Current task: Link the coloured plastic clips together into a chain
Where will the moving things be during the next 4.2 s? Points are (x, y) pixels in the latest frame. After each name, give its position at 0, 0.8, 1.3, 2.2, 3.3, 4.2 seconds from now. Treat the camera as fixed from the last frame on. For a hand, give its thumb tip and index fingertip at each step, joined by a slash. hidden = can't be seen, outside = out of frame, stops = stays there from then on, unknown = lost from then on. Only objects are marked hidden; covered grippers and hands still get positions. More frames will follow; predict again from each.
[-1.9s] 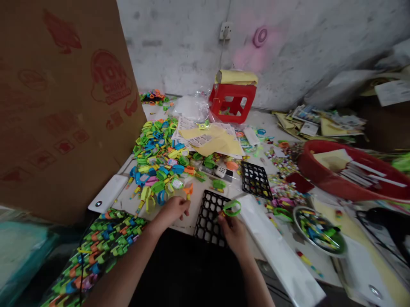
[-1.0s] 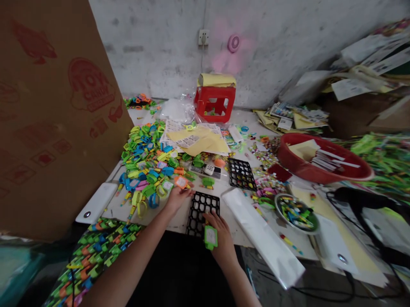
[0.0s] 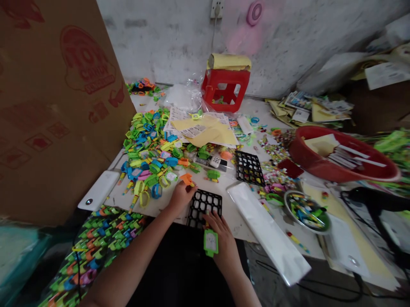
black plastic holder tray: (205, 210) (206, 210) (203, 215) (201, 219) (195, 220) (193, 220)
orange plastic clip: (186, 179) (198, 182) (191, 193) (194, 195) (183, 201) (184, 200)
green plastic clip: (211, 242) (210, 240) (220, 200) (204, 197) (192, 200) (193, 198)
yellow plastic clip: hidden hidden hidden hidden (213, 187) (215, 199)
left hand: (196, 186)/(195, 185) (198, 189)/(196, 188) (192, 200)/(191, 198) (189, 202)/(193, 199) (188, 207)/(188, 203) (188, 206)/(189, 200)
right hand: (210, 228)/(202, 217) (210, 230)/(201, 217) (202, 195)/(200, 197) (195, 202)/(195, 205) (201, 206)/(205, 207) (193, 206)/(195, 207)

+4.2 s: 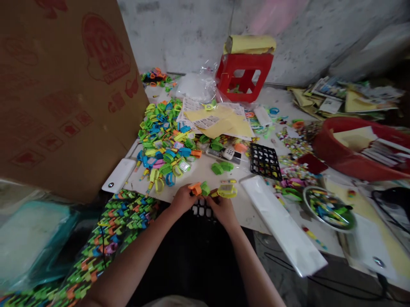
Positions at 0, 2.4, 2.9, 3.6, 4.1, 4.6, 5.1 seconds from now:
black plastic holder tray: (204, 208) (212, 204) (211, 207) (214, 208) (215, 209) (216, 211) (198, 206)
orange plastic clip: (195, 188) (207, 184) (209, 183) (208, 183) (206, 189) (207, 189) (186, 189)
green plastic clip: (205, 188) (216, 185) (219, 182) (218, 182) (216, 189) (216, 188) (194, 188)
yellow plastic clip: (227, 189) (235, 194) (234, 195) (235, 191) (228, 193) (223, 189) (201, 189)
right hand: (205, 195)/(206, 196) (216, 195)/(215, 195) (212, 198)/(214, 196) (218, 192)/(216, 193) (217, 197)/(216, 196) (215, 197)/(213, 197) (191, 169)/(191, 163)

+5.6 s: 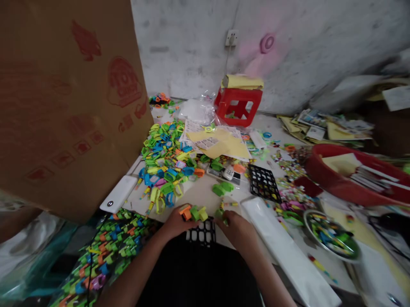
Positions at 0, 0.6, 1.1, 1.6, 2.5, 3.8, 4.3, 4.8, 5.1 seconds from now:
black plastic holder tray: (201, 232) (201, 233) (201, 235) (200, 232) (201, 234) (216, 229) (223, 230) stops
orange plastic clip: (186, 211) (188, 211) (188, 212) (189, 212) (186, 211) (205, 206) (212, 202) stops
green plastic clip: (195, 212) (196, 211) (197, 211) (198, 212) (196, 212) (215, 206) (222, 203) stops
yellow plastic clip: (203, 214) (203, 211) (204, 213) (206, 214) (203, 212) (222, 207) (229, 205) stops
green plastic clip: (221, 213) (239, 208) (214, 215) (215, 215) (211, 214) (231, 208) (238, 206) stops
green plastic clip: hidden hidden hidden hidden (233, 215) (240, 210) (246, 208) stops
yellow plastic clip: hidden hidden hidden hidden hidden hidden (157, 198) (159, 208) (160, 202)
blue plastic clip: hidden hidden hidden (171, 199) (171, 199) (171, 199) (171, 199) (182, 220) (177, 223)
left hand: (199, 221)/(195, 215) (200, 219)/(195, 215) (199, 218)/(194, 218) (198, 221)/(195, 218) (200, 220)/(196, 212) (199, 216)/(197, 201) (157, 207)/(156, 205) (168, 215)/(168, 212) (171, 207)/(169, 203)
right hand: (217, 216)/(223, 220) (222, 207)/(217, 206) (206, 218)/(202, 216) (207, 196)/(200, 190) (213, 215)/(214, 218) (225, 213)/(224, 213) (178, 223)/(169, 213) (180, 224)/(176, 215) (190, 219)/(179, 208)

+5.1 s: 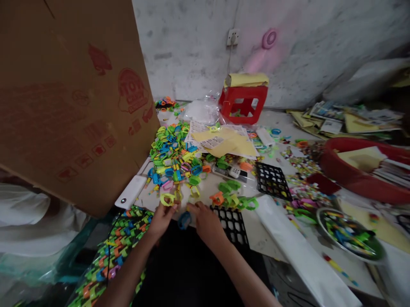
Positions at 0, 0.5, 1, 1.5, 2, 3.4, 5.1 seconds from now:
black plastic holder tray: (230, 227) (227, 218) (229, 222) (230, 222) (228, 226) (218, 226) hidden
yellow plastic clip: (168, 200) (168, 206) (204, 206) (213, 207) (213, 210) (209, 208) hidden
blue plastic clip: (184, 220) (204, 227) (257, 235) (247, 235) (250, 237) (227, 219) (225, 214)
left hand: (178, 204)/(176, 201) (181, 210)/(182, 209) (217, 214)/(214, 210) (217, 214)/(214, 210) (216, 216)/(216, 214) (213, 218)/(211, 219) (231, 216)/(228, 190)
right hand: (197, 215)/(186, 206) (214, 229)/(209, 225) (238, 227)/(238, 226) (229, 229)/(228, 230) (233, 226)/(231, 227) (219, 222)/(221, 218) (220, 221)/(214, 219)

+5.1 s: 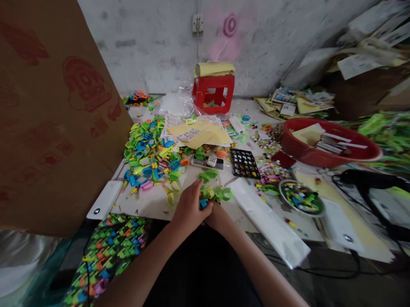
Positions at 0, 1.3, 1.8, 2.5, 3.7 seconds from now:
pink plastic clip: (147, 185) (147, 185) (147, 185) (137, 227) (218, 214)
left hand: (208, 204)/(203, 180) (167, 216)/(168, 211) (162, 214)/(167, 212) (142, 227)/(142, 214) (210, 219)/(209, 202)
right hand: (201, 210)/(195, 209) (204, 229)/(200, 218) (195, 231)/(189, 226) (188, 244)/(185, 222) (209, 211)/(207, 215)

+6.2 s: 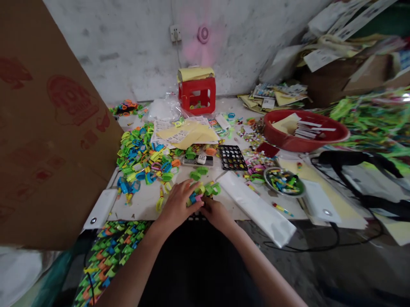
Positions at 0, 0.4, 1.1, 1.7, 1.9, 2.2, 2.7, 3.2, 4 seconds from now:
green plastic clip: hidden (195, 188) (190, 195) (192, 194) (193, 193) (194, 194) (197, 194) (198, 191) (195, 189)
yellow plastic clip: (202, 188) (202, 187) (197, 196) (199, 195) (200, 195) (201, 195) (203, 196) (205, 190) (202, 189)
green plastic clip: (209, 189) (209, 188) (205, 199) (206, 198) (207, 198) (208, 198) (210, 198) (211, 190) (209, 188)
green plastic clip: (216, 188) (216, 187) (214, 200) (214, 200) (207, 202) (211, 201) (218, 199) (218, 189) (216, 187)
yellow plastic clip: hidden (185, 198) (179, 205) (181, 205) (183, 204) (183, 205) (186, 206) (191, 205) (188, 203)
blue plastic clip: (193, 198) (192, 199) (185, 206) (188, 206) (189, 205) (191, 205) (193, 206) (198, 203) (196, 201)
pink plastic clip: (199, 198) (198, 200) (192, 210) (195, 209) (196, 207) (199, 206) (201, 207) (205, 200) (202, 198)
left hand: (200, 201)/(199, 182) (191, 211)/(183, 201) (196, 211)/(194, 204) (194, 210)/(194, 206) (194, 211)/(194, 205) (197, 210)/(195, 205) (197, 213)/(194, 207) (195, 212)/(194, 204) (159, 187)/(159, 184)
right hand: (202, 206)/(199, 202) (206, 211)/(201, 204) (201, 220)/(194, 207) (203, 211)/(208, 192) (196, 203)/(193, 186) (198, 199)/(192, 188) (206, 195)/(205, 185) (207, 214)/(210, 201) unknown

